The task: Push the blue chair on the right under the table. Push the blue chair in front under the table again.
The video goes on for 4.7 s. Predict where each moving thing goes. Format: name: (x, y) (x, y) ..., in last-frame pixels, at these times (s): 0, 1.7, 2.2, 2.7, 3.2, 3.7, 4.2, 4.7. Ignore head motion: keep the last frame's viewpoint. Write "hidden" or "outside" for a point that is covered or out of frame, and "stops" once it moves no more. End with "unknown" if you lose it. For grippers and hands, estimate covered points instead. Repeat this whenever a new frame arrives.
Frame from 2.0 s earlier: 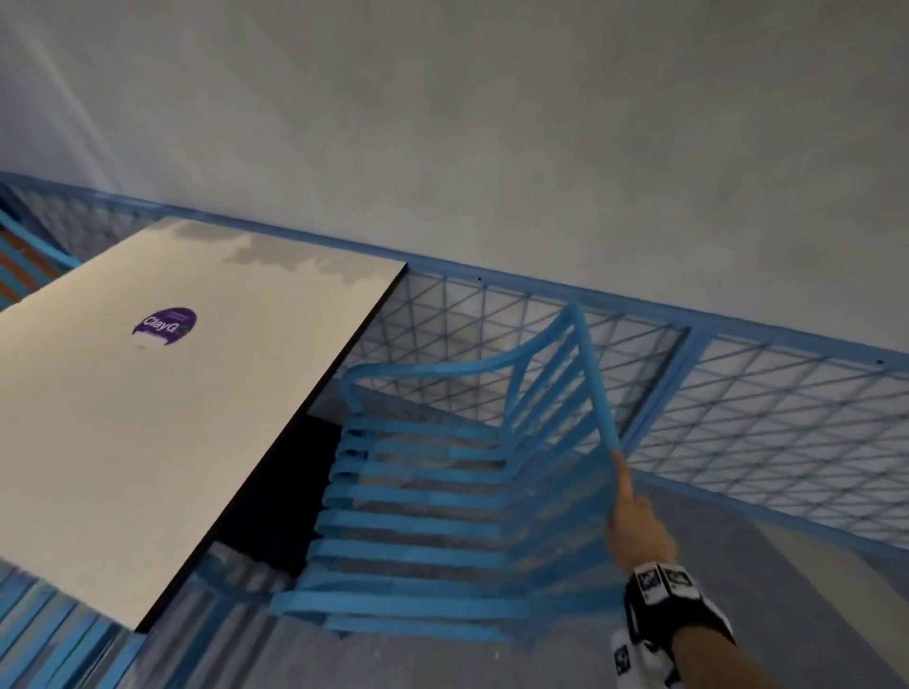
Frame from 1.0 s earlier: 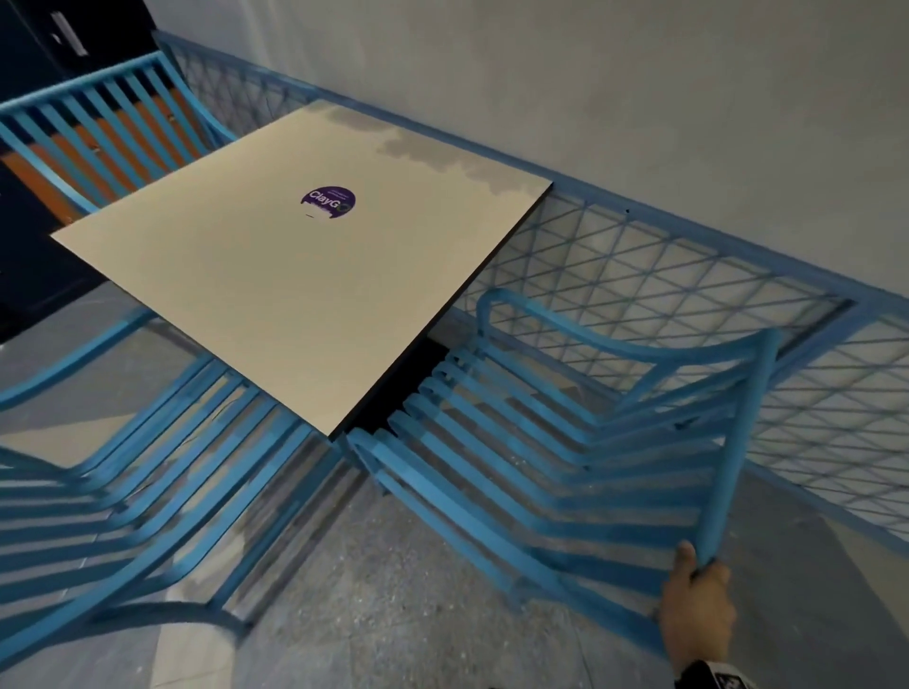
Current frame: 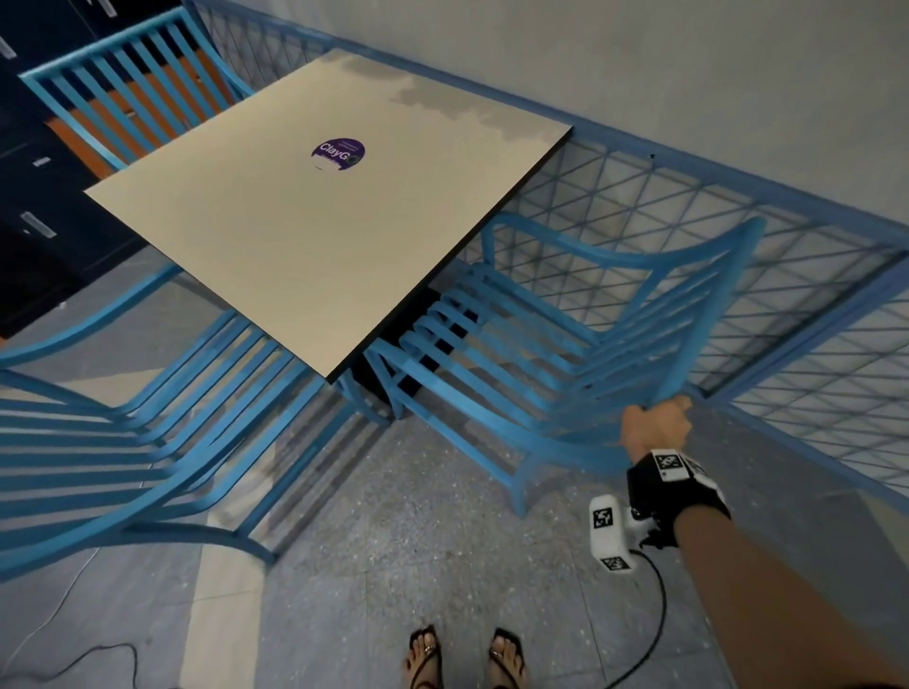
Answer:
blue slatted armchair: (156, 440) (156, 440) (156, 440) hidden hidden hidden hidden (32, 237)

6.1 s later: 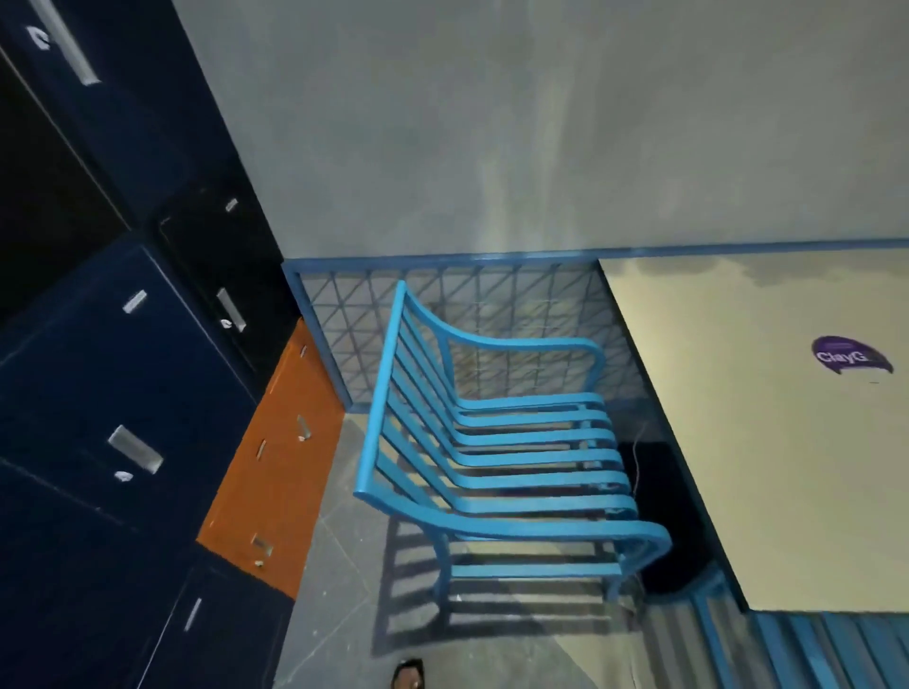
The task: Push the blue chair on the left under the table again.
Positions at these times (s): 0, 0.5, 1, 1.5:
blue slatted armchair: (490, 440) (498, 427) (507, 411) (518, 392)

